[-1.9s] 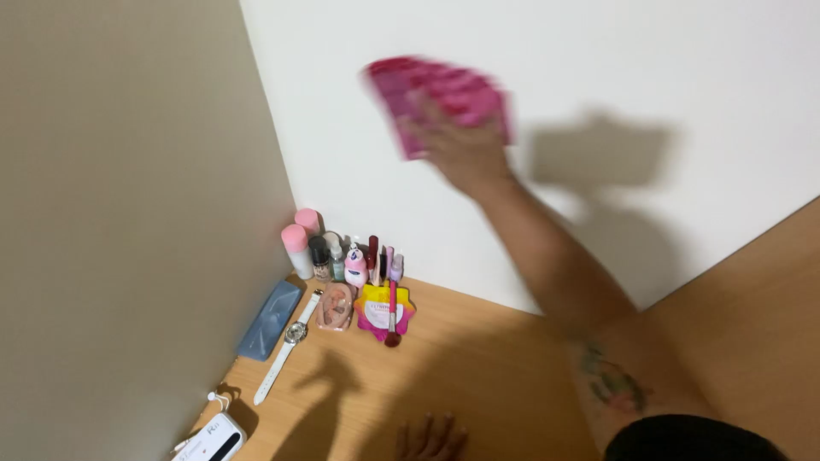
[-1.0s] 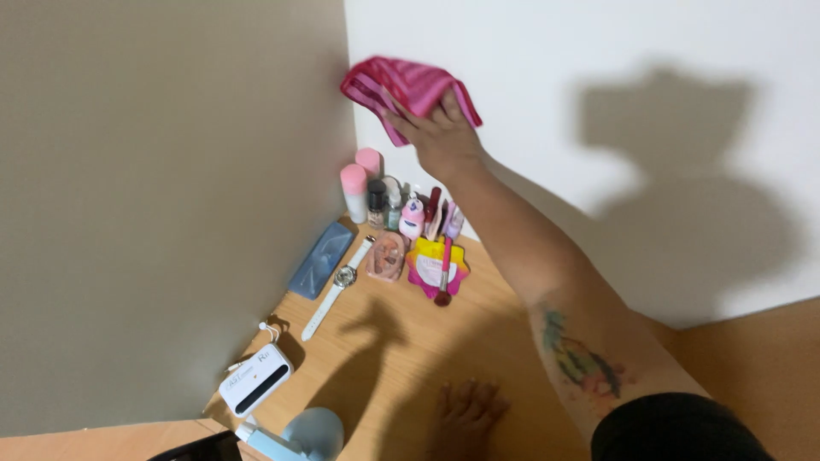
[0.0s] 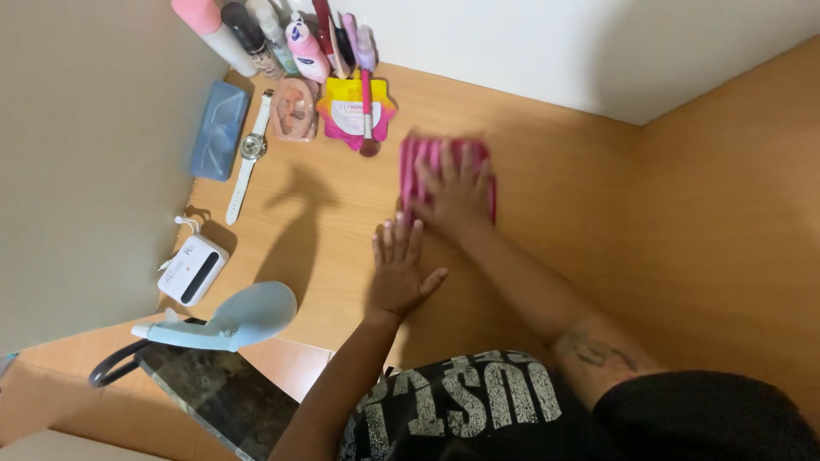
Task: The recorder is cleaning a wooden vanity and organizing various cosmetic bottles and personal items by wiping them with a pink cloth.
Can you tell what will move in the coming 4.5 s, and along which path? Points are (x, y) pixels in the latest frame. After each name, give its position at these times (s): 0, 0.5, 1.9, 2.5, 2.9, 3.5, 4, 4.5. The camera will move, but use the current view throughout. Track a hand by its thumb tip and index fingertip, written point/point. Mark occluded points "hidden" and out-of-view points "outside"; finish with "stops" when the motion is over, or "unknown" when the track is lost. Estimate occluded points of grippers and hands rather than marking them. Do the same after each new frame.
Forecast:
pink striped cloth: (447, 177) (432, 200) (399, 293) (399, 293) (385, 301) (434, 262) (400, 241) (413, 245)
yellow and pink flower-shaped pouch: (355, 111) (355, 111) (395, 255) (331, 256) (325, 278) stops
pink makeup brush: (368, 111) (368, 111) (416, 217) (350, 224) (335, 233) (325, 212) (409, 244) (406, 266)
light blue desk lamp: (246, 318) (246, 318) (246, 318) (256, 306) (232, 300) (239, 284) stops
left hand: (449, 272)/(417, 221) (443, 263)/(414, 217) (390, 272)/(385, 264) (292, 303)/(235, 320) (289, 288)/(227, 282) (344, 260)/(332, 241) (410, 272)/(415, 266) (406, 278)/(403, 271)
right hand: (410, 203)/(423, 156) (414, 230)/(416, 182) (414, 234)/(411, 204) (358, 240)/(358, 218) (384, 357)/(363, 312) (426, 292)/(420, 270) (397, 258)/(405, 224) (409, 261)/(414, 246)

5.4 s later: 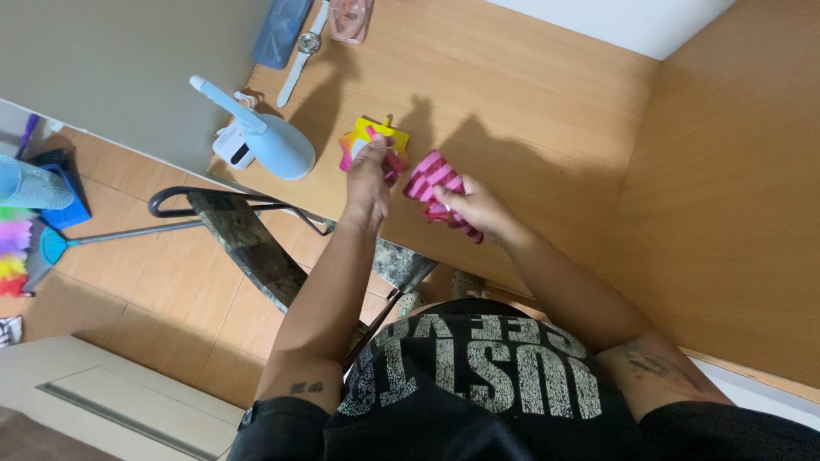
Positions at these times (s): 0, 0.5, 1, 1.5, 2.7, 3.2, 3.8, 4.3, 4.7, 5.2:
pink striped cloth: (438, 187) (462, 161) (458, 155) (458, 158) (495, 145) (475, 172) (513, 188) stops
yellow and pink flower-shaped pouch: (377, 143) (377, 143) (377, 143) (377, 143) (377, 143) (377, 143) (420, 176) (425, 178) (426, 186) (432, 189)
pink makeup brush: (382, 145) (432, 165) (436, 167) (428, 166) (375, 140) (375, 142) (417, 164) (409, 158) (430, 155) (435, 153)
marble-patterned folding chair: (275, 252) (275, 252) (275, 252) (275, 252) (275, 252) (275, 252) (275, 252) (275, 252) (334, 273) (313, 296)
left hand: (374, 136)/(387, 140) (416, 146)/(421, 148) (416, 146)/(420, 152) (410, 147)/(414, 148) (379, 129)/(371, 128) (373, 149)/(338, 120) (406, 178)/(396, 171) (407, 175)/(398, 169) (292, 243)/(252, 229) (253, 297)/(229, 282)
right hand: (435, 190)/(433, 191) (456, 163)/(447, 159) (455, 165)/(449, 157) (453, 185)/(448, 164) (481, 152)/(490, 148) (467, 205)/(474, 161) (434, 189)/(440, 174) (439, 174)/(438, 166) (455, 171)/(459, 165) (458, 172)/(465, 166)

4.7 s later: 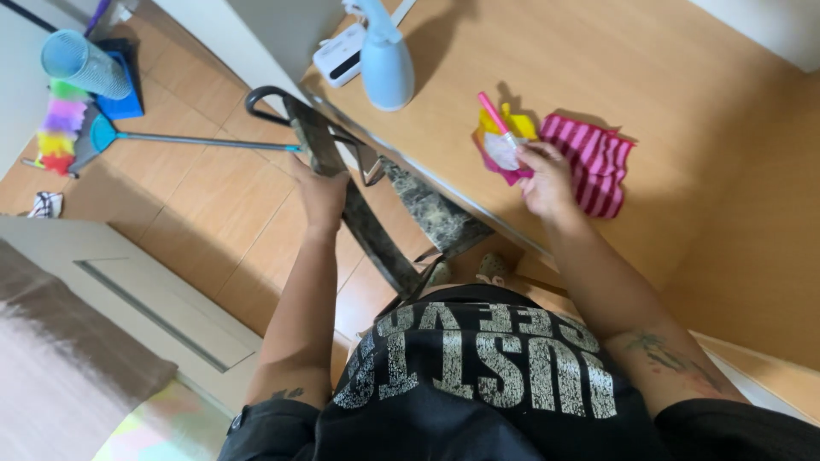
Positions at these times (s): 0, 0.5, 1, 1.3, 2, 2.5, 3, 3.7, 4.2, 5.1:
yellow and pink flower-shaped pouch: (505, 145) (509, 144) (504, 147) (477, 154) (514, 188) (545, 213) (563, 213) (482, 245) (492, 238) (478, 202)
pink makeup brush: (500, 123) (506, 122) (497, 123) (473, 131) (521, 169) (553, 191) (573, 187) (476, 231) (494, 225) hidden
marble-patterned folding chair: (378, 211) (348, 224) (311, 245) (169, 209) stops
wooden drawer with white front: (423, 182) (423, 182) (423, 182) (423, 182) (432, 185) (417, 166) (404, 173) (401, 208) (423, 206) (423, 206)
left hand: (340, 172)/(305, 147) (288, 215)/(270, 194) (209, 208)/(170, 188) (432, 176)/(413, 152) (474, 175)/(481, 188) (457, 187)/(458, 176) (434, 173)/(438, 184) (418, 252)/(399, 264) (445, 252)/(431, 246) (443, 235)/(444, 221)
right hand: (521, 147)/(527, 141) (524, 148)/(533, 144) (517, 147)/(525, 142) (499, 159)/(504, 150) (522, 205)/(537, 209) (560, 229)/(574, 230) (578, 227)/(593, 230) (498, 250)/(505, 246) (507, 249)/(512, 245) (477, 219)/(483, 217)

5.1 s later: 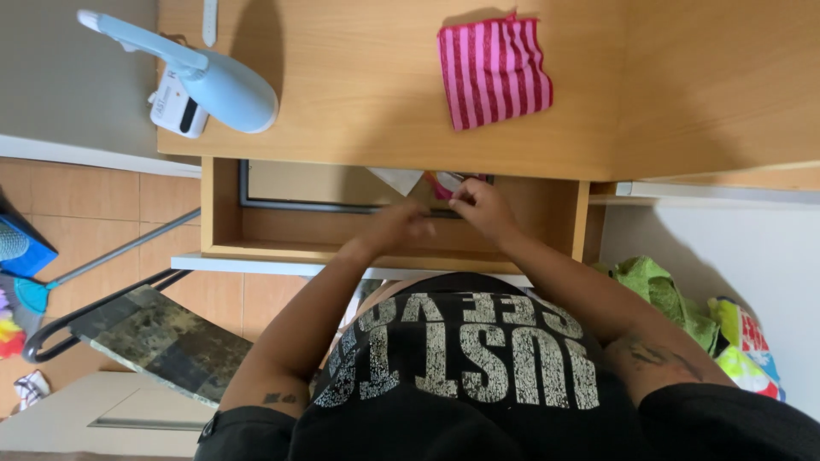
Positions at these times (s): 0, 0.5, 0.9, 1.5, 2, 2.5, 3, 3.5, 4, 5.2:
pink striped cloth: (495, 70) (495, 70) (495, 70) (495, 70) (495, 70) (495, 70) (495, 70) (495, 70) outside (403, 125)
yellow and pink flower-shaped pouch: (448, 184) (428, 164) stops
slim light pink cosmetic stick: hidden hidden outside outside outside outside outside outside outside (438, 108)
left hand: (432, 231)/(426, 217) (380, 9)/outside outside outside outside outside outside outside outside (452, 128)/(445, 81)
right hand: (456, 201)/(459, 196) (433, 94)/(440, 52) (437, 91)/(449, 55) (441, 83)/(454, 50) (439, 84)/(450, 50) (434, 67)/(447, 29) (436, 66)/(451, 29) (441, 68)/(454, 33) (450, 71)/(471, 47) (443, 83)/(439, 73)

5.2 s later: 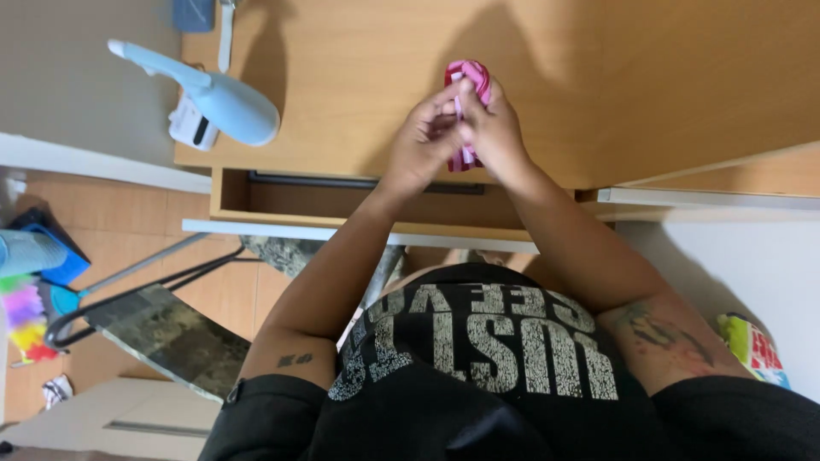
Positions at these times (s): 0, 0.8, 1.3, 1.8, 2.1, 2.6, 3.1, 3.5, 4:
pink striped cloth: (468, 102) (478, 106) (471, 105) (464, 107) (462, 107) (462, 109) (463, 102) (467, 98) (447, 78)
yellow and pink flower-shaped pouch: hidden hidden (441, 177) (441, 177) (441, 177) (447, 187) (454, 183) (457, 183) (451, 197)
wooden drawer with white front: (378, 209) (375, 195) (361, 198) (363, 186) stops
slim light pink cosmetic stick: (459, 109) (424, 196) (400, 228) (426, 203) (427, 204) hidden hidden hidden hidden
left hand: (470, 130)/(464, 82) (431, 193)/(433, 178) (409, 219)/(408, 223) (430, 191)/(416, 189) (428, 174)/(424, 170) (442, 172)/(437, 170) (448, 175)/(447, 159) (453, 189)/(437, 158) (393, 68)/(384, 67)
right hand: (460, 85)/(456, 75) (494, 82)/(487, 79) (476, 91)/(475, 79) (467, 95)/(466, 82) (465, 94)/(465, 78) (462, 96)/(466, 80) (465, 89)/(467, 75) (469, 84)/(469, 73) (439, 73)/(456, 47)

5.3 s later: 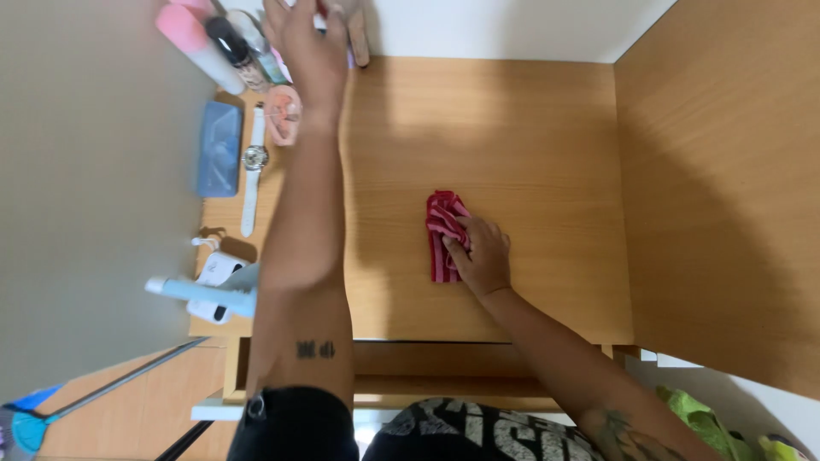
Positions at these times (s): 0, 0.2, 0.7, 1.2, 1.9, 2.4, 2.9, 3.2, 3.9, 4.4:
pink striped cloth: (447, 234) (442, 245) (435, 305) (447, 326) (481, 280) (476, 281) (473, 289) (474, 288) (478, 286) (459, 267)
yellow and pink flower-shaped pouch: (456, 374) (456, 374) (456, 374) (456, 374) (456, 374) (456, 374) (456, 374) (460, 366) (463, 360) (473, 375)
wooden drawer with white front: (416, 378) (416, 378) (416, 378) (416, 378) (375, 402) (372, 410) (391, 445) stops
long dark red cosmetic tube: (323, 10) (352, 100) (392, 207) (421, 286) (437, 369) (470, 380) (476, 407) hidden hidden hidden
left hand: (336, 16)/(324, 7) (346, 99)/(323, 68) (435, 292)/(428, 264) (431, 304)/(415, 278) (413, 357)/(418, 353) (442, 387)/(428, 374) (481, 409)/(472, 406) (440, 355)/(440, 353) (443, 334)/(438, 321) (440, 324)/(442, 317)
right hand: (445, 238)/(459, 221) (448, 236)/(455, 220) (435, 301)/(423, 263) (441, 326)/(434, 306) (491, 259)/(485, 253) (487, 265)/(483, 260) (487, 271)/(482, 256) (487, 273)/(484, 257) (486, 274)/(486, 260) (466, 258)/(474, 246)

